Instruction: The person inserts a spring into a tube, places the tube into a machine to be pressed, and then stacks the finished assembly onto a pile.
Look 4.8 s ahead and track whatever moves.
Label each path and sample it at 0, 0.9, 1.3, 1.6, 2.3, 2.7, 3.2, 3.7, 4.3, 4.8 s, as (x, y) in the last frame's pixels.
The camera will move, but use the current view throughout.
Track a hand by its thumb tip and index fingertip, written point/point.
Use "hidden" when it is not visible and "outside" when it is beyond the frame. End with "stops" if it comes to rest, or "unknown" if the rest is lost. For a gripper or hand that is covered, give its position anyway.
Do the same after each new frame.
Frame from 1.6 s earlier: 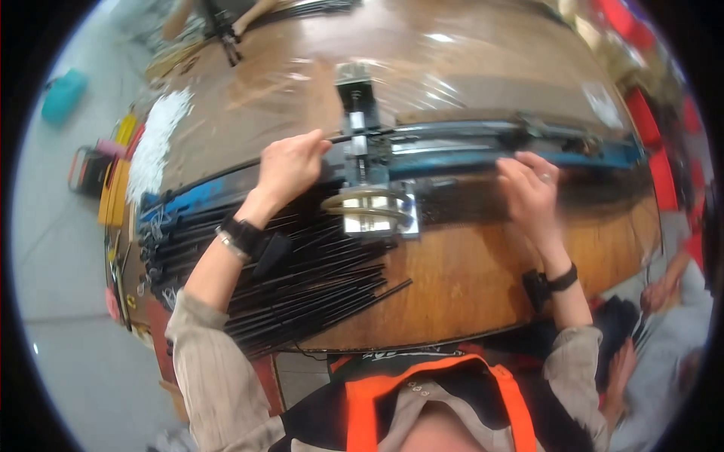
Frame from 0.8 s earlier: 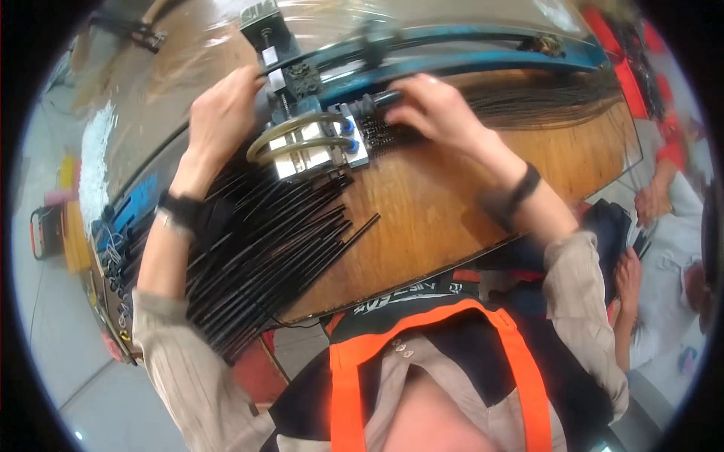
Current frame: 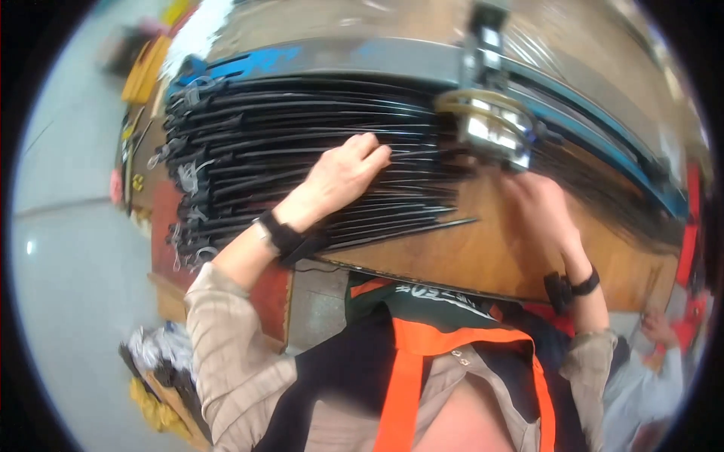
black tube with end fitting: hidden (388, 190) (446, 108) (517, 74) (499, 69) (422, 56) (447, 78) (236, 27) (234, 59) (330, 35)
long coil spring: hidden (549, 203) (585, 156) (608, 176) (594, 152) (580, 144) (568, 139) (540, 29) outside (564, 97)
left hand: (378, 166)/(381, 154) (402, 198)/(426, 176) (468, 136)/(505, 118) (540, 108)/(569, 107) (503, 67)/(537, 65) (433, 64)/(469, 51) (414, 64)/(453, 51) (255, 11)/outside (252, 42)/(249, 28) (437, 45)/(426, 40)
right hand: (509, 189)/(505, 177) (510, 188)/(510, 183) (586, 172)/(607, 155) (604, 174)/(618, 155) (592, 160)/(619, 143) (582, 155)/(590, 136) (558, 140)/(577, 124) (496, 33)/(492, 27) (452, 45)/(453, 45) (639, 146)/(640, 144)

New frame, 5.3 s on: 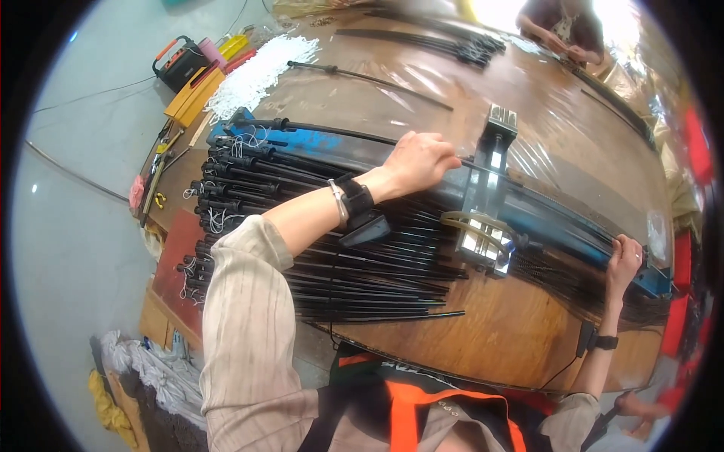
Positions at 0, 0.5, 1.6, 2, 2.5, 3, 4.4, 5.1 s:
black tube with end fitting: (362, 136) (366, 142) (326, 86) (332, 89) (340, 92) stops
black tube with end fitting: hidden hidden hidden (334, 316) (336, 316) (439, 274) (448, 163) (458, 216)
long coil spring: (560, 208) (544, 199) hidden hidden hidden hidden hidden hidden
long coil spring: hidden hidden hidden hidden hidden (576, 301) (589, 263) (575, 267)
black valve lever: (520, 243) (520, 243) (526, 241) (535, 234) (526, 234) (545, 248) hidden hidden
left hand: (456, 161)/(443, 160) (446, 159)/(434, 158) (363, 115)/(372, 98) (369, 326)/(371, 318) (325, 323)/(353, 302) (429, 278)/(469, 264) (432, 164)/(458, 153) (422, 195)/(441, 186)
right hand: (618, 240)/(620, 239) (566, 267)/(569, 258) (527, 274)/(536, 267) (531, 258)/(530, 255) (531, 254)/(533, 244) (537, 297)/(541, 281) (580, 276)/(584, 256) (560, 260)/(575, 248)

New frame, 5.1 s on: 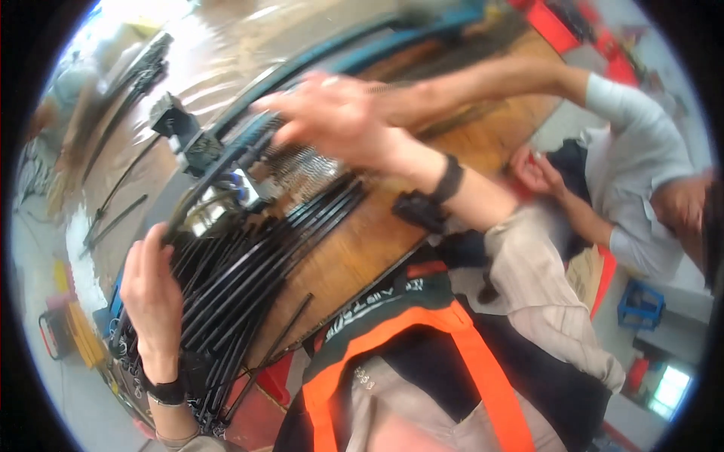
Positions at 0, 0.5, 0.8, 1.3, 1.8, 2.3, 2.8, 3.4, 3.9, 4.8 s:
black tube with end fitting: (164, 240) (51, 351) (93, 341) (101, 329) (128, 276) (139, 286) (159, 328) (147, 335) (155, 342) (117, 277)
long coil spring: (296, 111) (155, 87) (128, 68) (153, 122) (265, 80) (269, 59) (269, 56) (233, 93) (213, 113) (262, 93)
left hand: (158, 248)/(160, 225) (54, 352)/(49, 340) (91, 343)/(88, 336) (96, 318)/(94, 314) (134, 250)/(133, 256) (147, 265)/(148, 264) (149, 250)/(148, 256) (144, 285)/(139, 285) (151, 304)/(145, 301) (133, 253)/(126, 245)
right hand: (278, 127)/(263, 107) (182, 133)/(181, 130) (155, 154)/(154, 155) (178, 166)/(179, 158) (349, 33)/(349, 32) (345, 25)/(342, 20) (336, 32)/(337, 27) (310, 48)/(310, 44) (290, 59)/(290, 57) (342, 32)/(343, 31)

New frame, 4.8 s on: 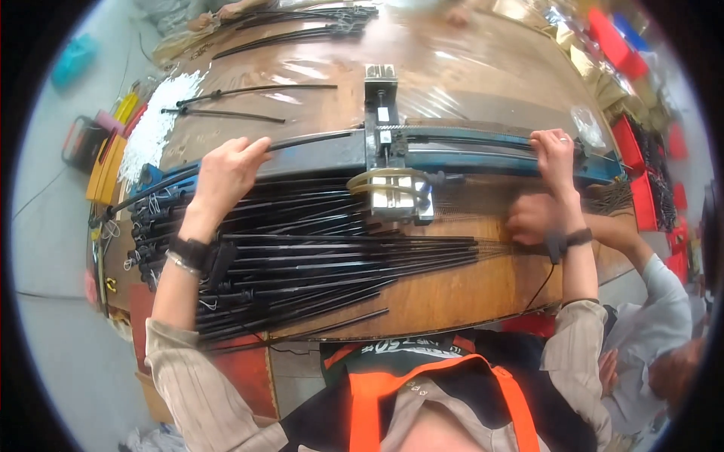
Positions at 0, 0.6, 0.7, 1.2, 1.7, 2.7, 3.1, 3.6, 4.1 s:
black tube with end fitting: (226, 158) (251, 145) (257, 146) (261, 151) (266, 150) (240, 120) stops
black tube with end fitting: hidden hidden hidden hidden hidden hidden (357, 279) (385, 270) (381, 242)
long coil spring: hidden hidden hidden hidden hidden hidden (512, 255) (505, 255) (515, 240)
left hand: (263, 155)/(264, 144) (346, 132)/(334, 134) (348, 132)/(336, 135) (334, 139)/(330, 140) (337, 135)/(329, 136) (279, 138)/(281, 131) (380, 279)/(378, 274) (390, 276)/(390, 268) (395, 242)/(408, 228)
right hand: (529, 139)/(530, 138) (533, 142)/(534, 142) (533, 142)/(534, 141) (506, 175)/(502, 163) (446, 231)/(447, 221) (436, 296)/(445, 293) (481, 259)/(476, 253) (473, 254)/(478, 239) (491, 239)/(501, 214)

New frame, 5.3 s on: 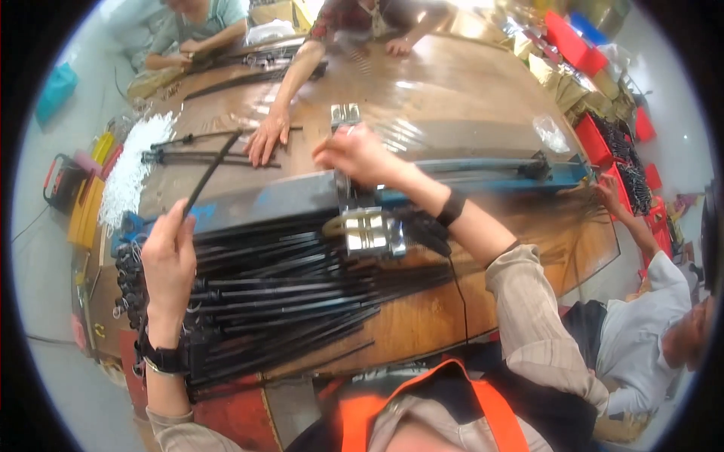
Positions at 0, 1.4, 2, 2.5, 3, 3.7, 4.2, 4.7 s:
black tube with end fitting: (176, 224) (230, 190) (244, 191) (255, 191) (245, 177) (243, 143) stops
black tube with end fitting: hidden hidden hidden hidden hidden (380, 296) (349, 229) (188, 213)
long coil spring: (322, 119) (437, 170) (423, 170) hidden hidden hidden hidden hidden
long coil spring: hidden hidden hidden hidden hidden (470, 263) (488, 206) (363, 124)
left hand: (187, 215)/(184, 195) (323, 182)/(317, 179) (323, 177)/(316, 180) (320, 178)/(311, 180) (317, 166)/(312, 166) (388, 293)/(395, 275) (323, 230)/(337, 212) (183, 203)/(182, 179)
right hand: (326, 163)/(325, 158) (509, 163)/(511, 163) (474, 195)/(471, 182) (428, 222)/(428, 208) (446, 252)/(450, 242) (437, 269)/(438, 263) (497, 234)/(502, 223) (360, 158)/(355, 150)

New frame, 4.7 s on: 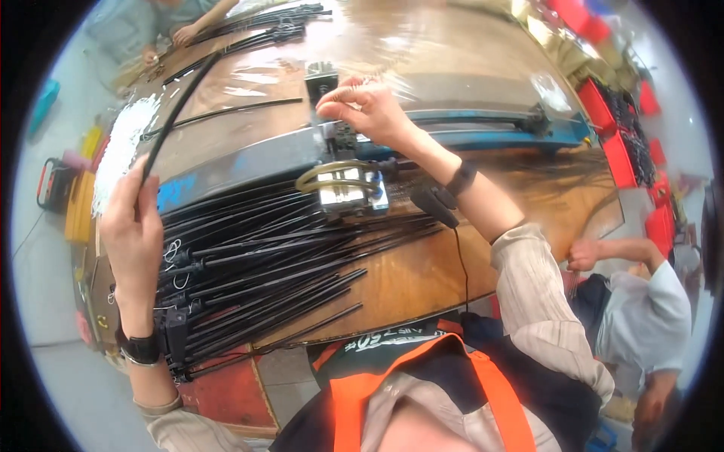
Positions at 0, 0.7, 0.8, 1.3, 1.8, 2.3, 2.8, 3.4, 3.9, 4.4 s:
black tube with end fitting: (143, 186) (152, 205) (148, 203) (204, 160) (202, 163) (227, 156) (240, 147) (230, 130) (223, 117) (223, 117)
long coil spring: (334, 73) (301, 79) (301, 113) (429, 114) (424, 116) (378, 117) hidden hidden hidden hidden
left hand: (143, 178)/(141, 155) (157, 197)/(152, 182) (153, 196)/(148, 183) (287, 133)/(276, 136) (298, 131)/(281, 136) (286, 134)/(281, 138) (284, 133)/(278, 136) (271, 221)/(264, 213) (317, 295)/(309, 294) (343, 293)/(341, 284)
right hand: (327, 107)/(323, 100) (310, 122)/(304, 119) (343, 107)/(335, 109) (512, 114)/(511, 110) (507, 113)/(508, 109) (450, 154)/(445, 142) (404, 168)/(403, 158) (438, 175)/(444, 164) (413, 238)/(414, 228) (395, 265)/(401, 248)

